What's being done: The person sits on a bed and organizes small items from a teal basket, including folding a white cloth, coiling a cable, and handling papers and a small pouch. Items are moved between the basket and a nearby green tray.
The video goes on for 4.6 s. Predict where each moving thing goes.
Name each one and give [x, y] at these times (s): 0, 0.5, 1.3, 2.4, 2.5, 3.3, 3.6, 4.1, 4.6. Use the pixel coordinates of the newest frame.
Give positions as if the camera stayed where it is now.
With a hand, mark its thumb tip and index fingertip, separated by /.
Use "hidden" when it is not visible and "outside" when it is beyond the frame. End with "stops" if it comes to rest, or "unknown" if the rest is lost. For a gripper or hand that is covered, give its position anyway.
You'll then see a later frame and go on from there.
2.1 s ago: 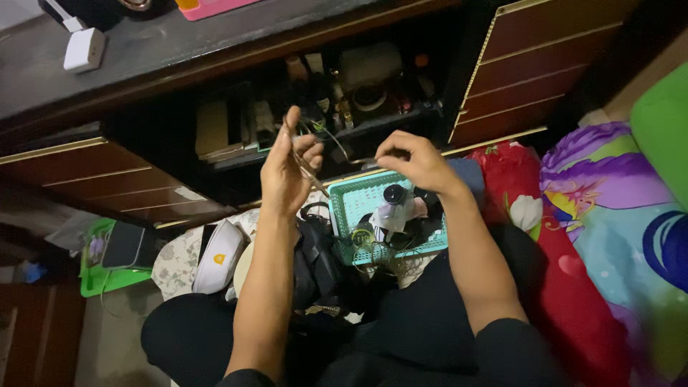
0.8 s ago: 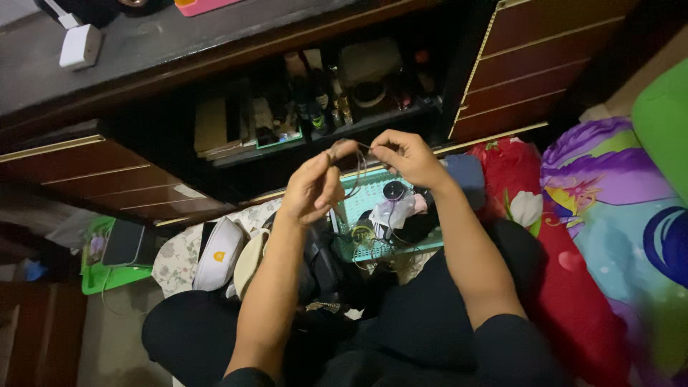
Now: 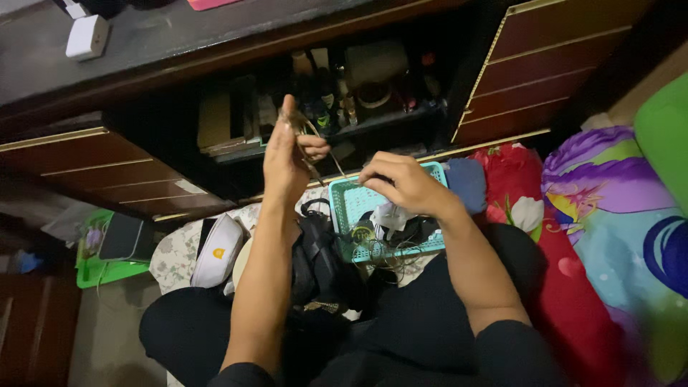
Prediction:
thin brownish cable: [305, 142] [360, 163] [333, 156] [284, 127] [294, 134] [245, 105] [243, 108] [272, 118] [303, 122]
left hand: [285, 127]/[290, 100] [358, 160]/[368, 136] [306, 144]/[334, 129] [280, 127]/[299, 106] [294, 126]/[312, 128] [201, 95]/[222, 67] [212, 88]/[228, 62] [272, 105]/[285, 77] [270, 108]/[300, 116]
right hand: [367, 185]/[363, 181] [366, 170]/[368, 160] [360, 141]/[358, 142] [282, 120]/[286, 114] [289, 113]/[294, 108] [330, 136]/[334, 132] [331, 165]/[331, 160] [295, 123]/[295, 118] [301, 79]/[310, 79]

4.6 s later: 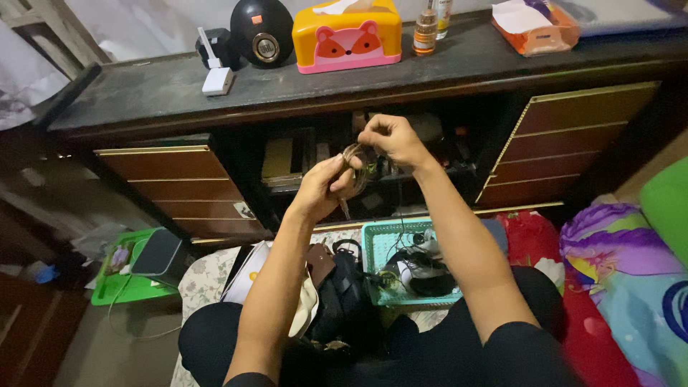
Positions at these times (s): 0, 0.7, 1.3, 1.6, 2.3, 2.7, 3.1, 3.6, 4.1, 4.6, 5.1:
thin brownish cable: [358, 169] [314, 145] [347, 163] [362, 174] [317, 152] [318, 157] [351, 177] [370, 195] [335, 171] [325, 173] [349, 178]
left hand: [339, 153]/[359, 163] [298, 129]/[312, 114] [345, 157]/[359, 160] [350, 162]/[374, 166] [297, 136]/[315, 123] [314, 142]/[325, 127] [351, 173]/[366, 164] [353, 181]/[377, 181] [315, 160]/[336, 142] [318, 158]/[328, 141] [350, 182]/[362, 165]
right hand: [361, 138]/[366, 139] [375, 198]/[376, 195] [353, 155]/[357, 150] [353, 137]/[362, 137] [383, 190]/[384, 188] [367, 201]/[369, 200] [357, 178]/[363, 174] [367, 142]/[372, 146] [388, 183]/[389, 186] [373, 226]/[374, 223] [368, 183]/[365, 179]

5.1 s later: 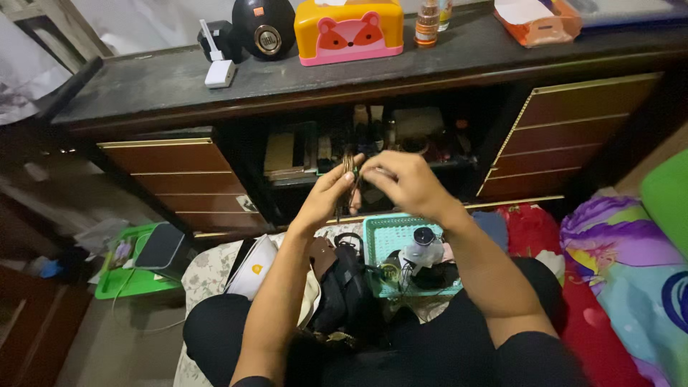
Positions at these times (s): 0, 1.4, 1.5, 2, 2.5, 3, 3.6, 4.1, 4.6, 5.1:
thin brownish cable: [349, 172] [394, 211] [399, 213] [406, 224] [421, 209] [428, 200] [422, 196] [413, 208] [416, 213] [420, 209]
left hand: [351, 176]/[362, 159] [379, 193]/[387, 201] [384, 196]/[393, 204] [399, 209]/[404, 218] [399, 208]/[399, 204] [409, 200]/[413, 184] [411, 201]/[413, 205] [401, 212]/[403, 214] [397, 219]/[398, 216] [401, 227]/[399, 212]
right hand: [369, 177]/[366, 173] [408, 208]/[403, 195] [414, 214]/[411, 202] [421, 225]/[417, 225] [436, 206]/[434, 205] [443, 196]/[441, 197] [436, 191]/[434, 191] [425, 207]/[419, 206] [429, 212]/[424, 212] [430, 206]/[427, 206]

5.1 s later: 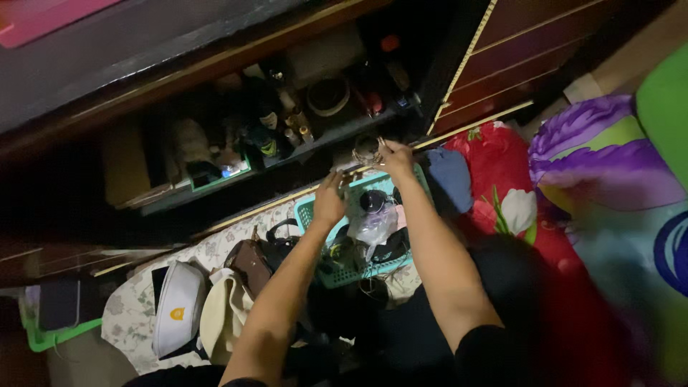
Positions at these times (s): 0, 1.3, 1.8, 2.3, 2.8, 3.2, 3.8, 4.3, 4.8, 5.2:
round black coil: [373, 201] [373, 201] [373, 201] [373, 201] [373, 201] [377, 211] [346, 232] [341, 248] stops
clear plastic bag with yellow label: [375, 226] [375, 226] [375, 226] [375, 226] [375, 226] [375, 226] [375, 226] [375, 226] [376, 253] [379, 241]
clear bag with yellow-green cord: [340, 254] [340, 254] [340, 254] [340, 254] [340, 248] [346, 261] [345, 271] stops
left hand: [346, 189]/[340, 169] [354, 190]/[352, 186] [353, 190]/[352, 185] [346, 198]/[350, 184] [334, 236]/[336, 226] [337, 250]/[340, 242] [338, 220]/[342, 214] [339, 230]/[342, 227] [336, 224]/[341, 221] [331, 222]/[329, 219]
right hand: [379, 146]/[375, 145] [359, 135]/[364, 126] [362, 138]/[366, 127] [372, 151]/[370, 149] [383, 193]/[385, 188] [374, 220]/[388, 197] [344, 240]/[352, 227] [346, 236]/[346, 236] [345, 217]/[343, 221] [371, 203]/[366, 202]

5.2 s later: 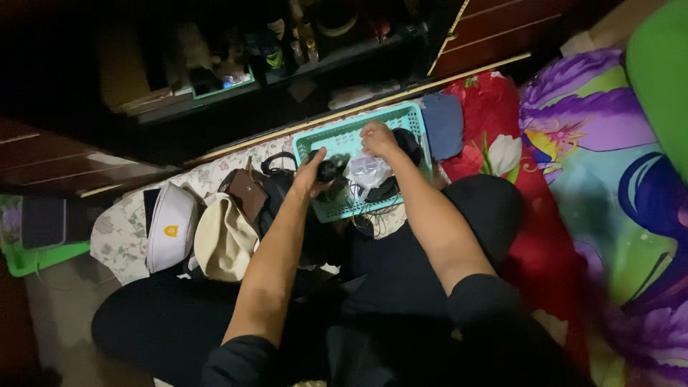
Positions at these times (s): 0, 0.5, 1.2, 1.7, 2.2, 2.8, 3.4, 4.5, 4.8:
round black coil: [328, 171] [353, 151] [353, 151] [353, 151] [353, 151] [353, 151] hidden hidden hidden
clear plastic bag with yellow label: [369, 169] [371, 170] [375, 162] [380, 153] stops
clear bag with yellow-green cord: [337, 195] [336, 190] [338, 194] [337, 192] [324, 176] [321, 183] [333, 164] [309, 150] [305, 136]
white paper slip with writing: hidden [363, 176] [363, 176] [363, 176] [363, 176] [363, 176] [363, 176] [333, 147] [339, 118]
left hand: [323, 151]/[321, 152] [334, 161]/[326, 158] [342, 173]/[335, 162] [333, 168]/[331, 162] [300, 152]/[301, 147] [309, 161]/[311, 158] [323, 164]/[320, 163] [306, 159]/[304, 150] [301, 150]/[297, 140]
right hand: [363, 137]/[358, 135] [368, 148]/[362, 149] [362, 152]/[374, 158] [388, 124]/[392, 117] [334, 158]/[323, 150] [338, 182]/[334, 178] [336, 152]/[340, 150] [353, 137]/[352, 138] [361, 109]/[358, 108]

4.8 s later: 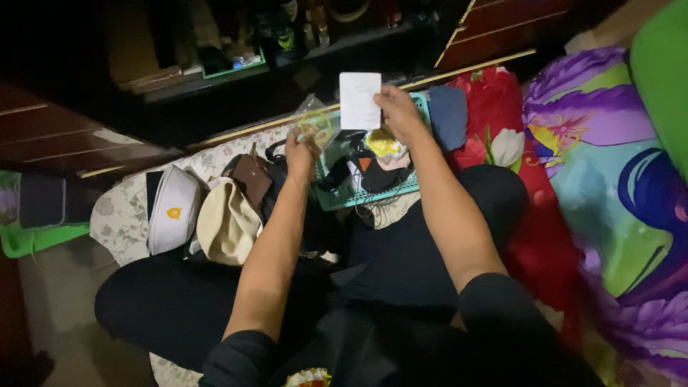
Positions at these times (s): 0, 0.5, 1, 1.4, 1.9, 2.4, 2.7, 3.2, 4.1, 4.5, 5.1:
clear bag with yellow-green cord: [316, 124] [324, 149] [331, 119] [329, 120] [330, 120] [329, 120] [330, 120] [330, 122] [328, 120] [316, 116] [314, 90]
white paper slip with writing: [360, 101] [330, 123] [311, 120] [312, 121] [312, 124] [310, 128] [308, 131] [308, 133] [305, 131] [301, 131] [298, 113]
blank white paper slip: hidden hidden hidden hidden hidden hidden hidden hidden [363, 146] [357, 119] [334, 124]
black face mask: [384, 178] [384, 178] [384, 178] [383, 178] [382, 178] [382, 178] [369, 194] [379, 184] stops
left hand: [310, 138]/[307, 128] [324, 128]/[326, 118] [308, 126]/[306, 113] [308, 129]/[305, 117] [310, 130]/[310, 120] [311, 133]/[310, 123] [310, 132]/[310, 122] [309, 133]/[309, 124] [306, 133]/[308, 124] [304, 133]/[305, 124] [303, 122]/[310, 110]
right hand: [374, 97]/[370, 96] [347, 113]/[347, 113] [362, 166]/[358, 154] [354, 170]/[354, 166] [349, 172]/[353, 161] [359, 164]/[362, 158] [368, 149]/[370, 148] [352, 179]/[350, 175] [371, 139]/[371, 130] [384, 109]/[383, 101] [370, 120]/[363, 116]

